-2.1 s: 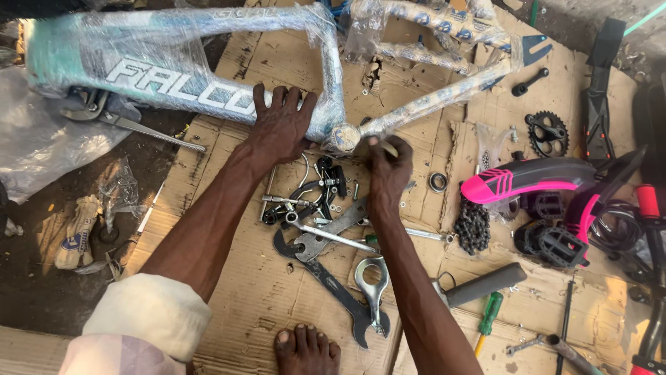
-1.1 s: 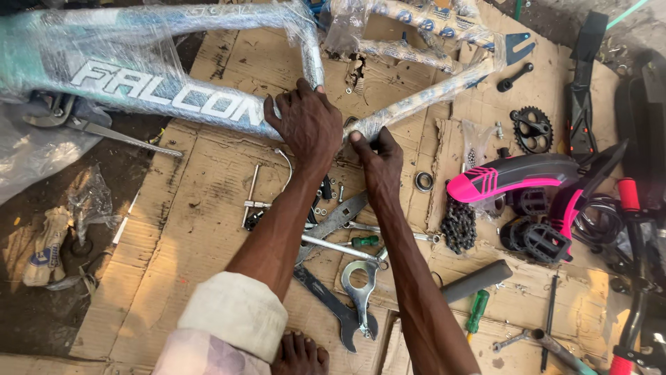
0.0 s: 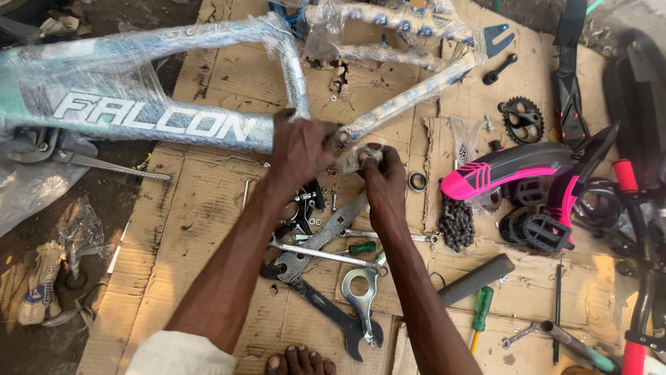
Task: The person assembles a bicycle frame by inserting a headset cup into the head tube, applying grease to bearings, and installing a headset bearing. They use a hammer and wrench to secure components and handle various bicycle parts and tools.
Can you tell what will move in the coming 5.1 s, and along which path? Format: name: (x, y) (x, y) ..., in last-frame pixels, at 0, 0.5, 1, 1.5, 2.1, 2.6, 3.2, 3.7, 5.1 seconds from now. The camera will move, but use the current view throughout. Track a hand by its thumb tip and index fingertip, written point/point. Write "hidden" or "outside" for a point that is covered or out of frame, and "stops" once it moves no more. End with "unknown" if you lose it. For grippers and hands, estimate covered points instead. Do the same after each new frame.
crumpled plastic and paper wrapping: (356, 156) (366, 107) (349, 115) (362, 126) (364, 128) (382, 91) (416, 17) hidden hidden
left hand: (343, 133)/(338, 143) (336, 117)/(344, 108) (340, 104)/(319, 90) (310, 108)/(282, 85) (312, 109)/(285, 86) (309, 104)/(283, 81) (308, 133)/(305, 130) (308, 156)/(301, 156) (299, 127)/(281, 95)
right hand: (366, 158)/(367, 151) (364, 128)/(366, 98) (351, 131)/(349, 114) (359, 142)/(362, 119) (363, 137)/(365, 127) (328, 243)/(327, 257) (449, 70)/(468, 41) (323, 160)/(336, 147) (320, 163)/(330, 165)

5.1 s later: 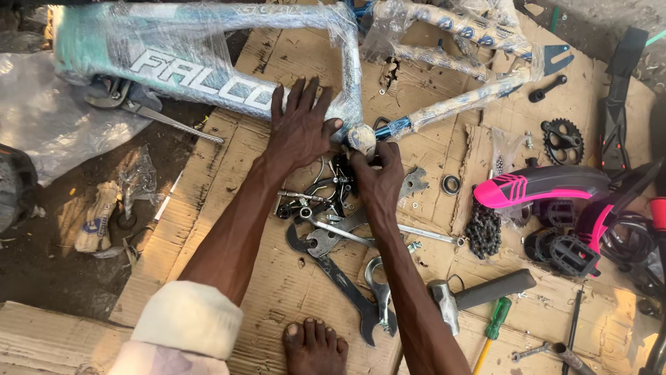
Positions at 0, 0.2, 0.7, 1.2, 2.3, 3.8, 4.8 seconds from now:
blue Falcon bicycle frame: (350, 68) (351, 69) (351, 69) (351, 70) (353, 30) (408, 104) (507, 28)
small scrap of tape wrapping: (361, 139) (363, 142) (572, 18) hidden hidden hidden hidden
crumpled clear plastic wrap: hidden hidden hidden (358, 155) (382, 160) (172, 251) (172, 251)
left hand: (341, 116)/(330, 83) (337, 123)/(330, 94) (350, 162)/(342, 95) (324, 139)/(325, 94) (301, 91)/(322, 62) (418, 130)/(392, 99) unknown
right hand: (356, 154)/(364, 158) (363, 161)/(365, 159) outside/(665, 22) (354, 163)/(359, 151) (401, 176)/(404, 162) (614, 166)/(587, 144) (290, 321)/(296, 312)

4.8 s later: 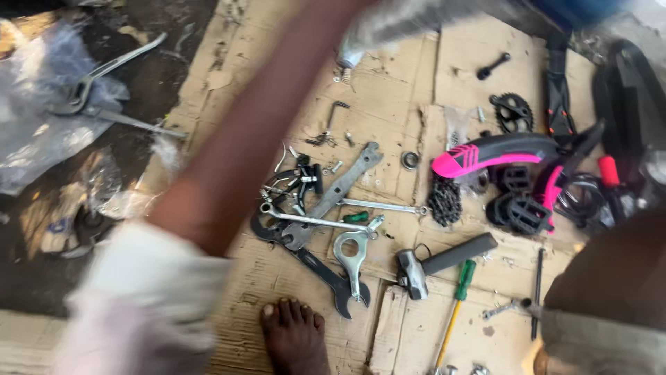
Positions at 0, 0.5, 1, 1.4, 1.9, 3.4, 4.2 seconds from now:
blue Falcon bicycle frame: (447, 12) outside outside outside outside (319, 56) (316, 56)
silver slip-joint pliers: (102, 96) (102, 96) (102, 96) (102, 96) (102, 96) (105, 100) (69, 90)
right hand: (273, 313)/(279, 304) outside outside outside (350, 15)/outside (310, 118)/(332, 113) (308, 116)/(331, 102)

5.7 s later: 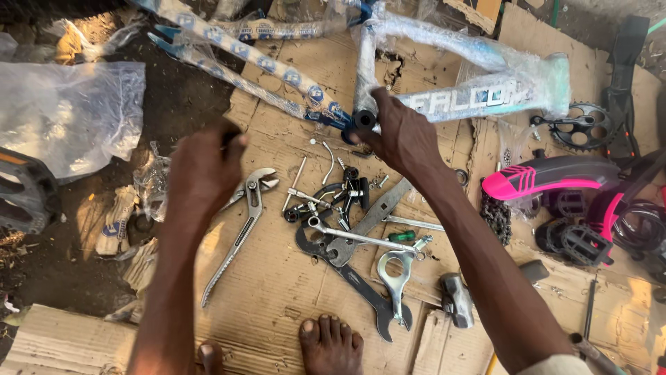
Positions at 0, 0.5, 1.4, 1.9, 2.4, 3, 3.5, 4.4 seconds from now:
black bearing cup: (364, 120) (363, 118) (365, 120) (357, 119) (362, 119) (360, 116) (364, 119) (334, 119)
left hand: (243, 141)/(242, 147) (340, 82)/(325, 84) (332, 101)/(344, 93) (357, 83)/(341, 86) (350, 70)/(344, 94) (355, 85)/(344, 88) (350, 75)/(349, 94) (318, 107)/(324, 113)
right hand: (347, 127)/(373, 115) (353, 124)/(379, 125) (341, 126)/(373, 99) (339, 122)/(368, 121) (349, 125)/(385, 123) (341, 117)/(373, 126) (350, 124)/(375, 118) (524, 167)/(560, 174)

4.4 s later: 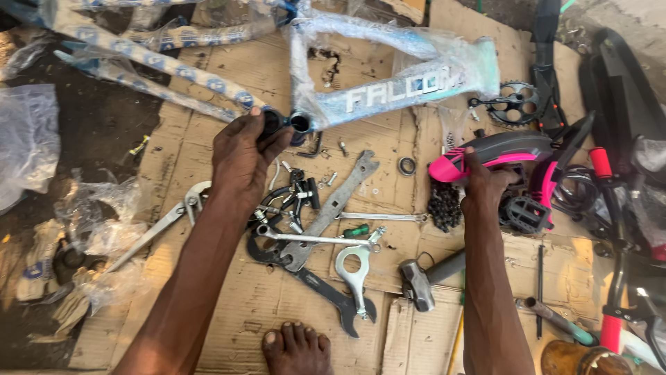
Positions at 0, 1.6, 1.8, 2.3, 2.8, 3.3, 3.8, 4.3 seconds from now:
black bearing cup: (267, 123) (247, 150) (268, 154) (261, 151) (244, 143) (242, 146) (231, 154) (268, 154)
amber grease jar: (572, 359) (565, 318) (455, 219) (298, 200) (290, 196) (286, 197) (292, 191) (394, 169)
pink and black mudguard: (491, 154) (509, 150) stops
left hand: (257, 112)/(265, 118) (239, 138)/(249, 143) (267, 148)/(276, 150) (262, 153)/(294, 155) (253, 154)/(254, 141) (248, 153)/(263, 147) (248, 148)/(268, 149) (258, 150)/(266, 149)
right hand: (470, 148)/(502, 151) (424, 296)/(461, 269) (415, 266)/(466, 212) (312, 291)/(342, 196) (284, 276)/(282, 209) (274, 272)/(279, 221) (292, 266)/(361, 160) (375, 195)/(449, 133)

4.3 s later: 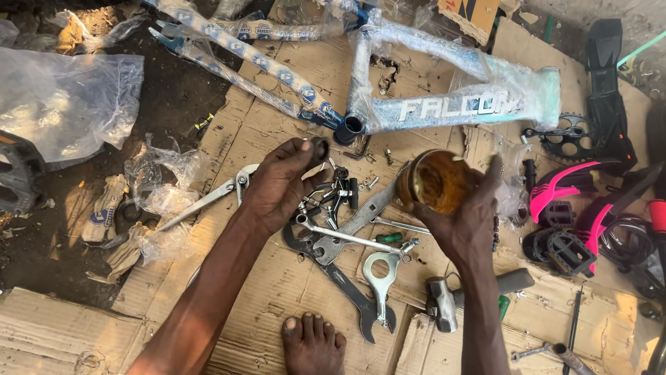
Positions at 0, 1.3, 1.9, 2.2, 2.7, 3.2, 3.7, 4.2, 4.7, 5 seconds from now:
black bearing cup: (316, 149) (350, 158) (350, 152) (346, 157) (349, 161) (356, 171) (345, 163) (345, 162) (329, 140) (320, 142)
left hand: (308, 143)/(314, 144) (334, 148)/(354, 150) (335, 153)/(343, 138) (333, 154)/(341, 133) (339, 172)/(344, 143) (341, 165)/(359, 151) (335, 170)/(346, 143) (338, 174)/(340, 146) (329, 157)/(327, 128) (315, 153)/(318, 129)
right hand: (411, 206)/(499, 157) (363, 205)/(360, 164) (333, 209)/(361, 150) (341, 210)/(354, 171) (354, 214)/(355, 166) (349, 192)/(377, 135) (364, 200)/(359, 180) (345, 218)/(348, 174) (354, 218)/(347, 202) (478, 200)/(508, 177)

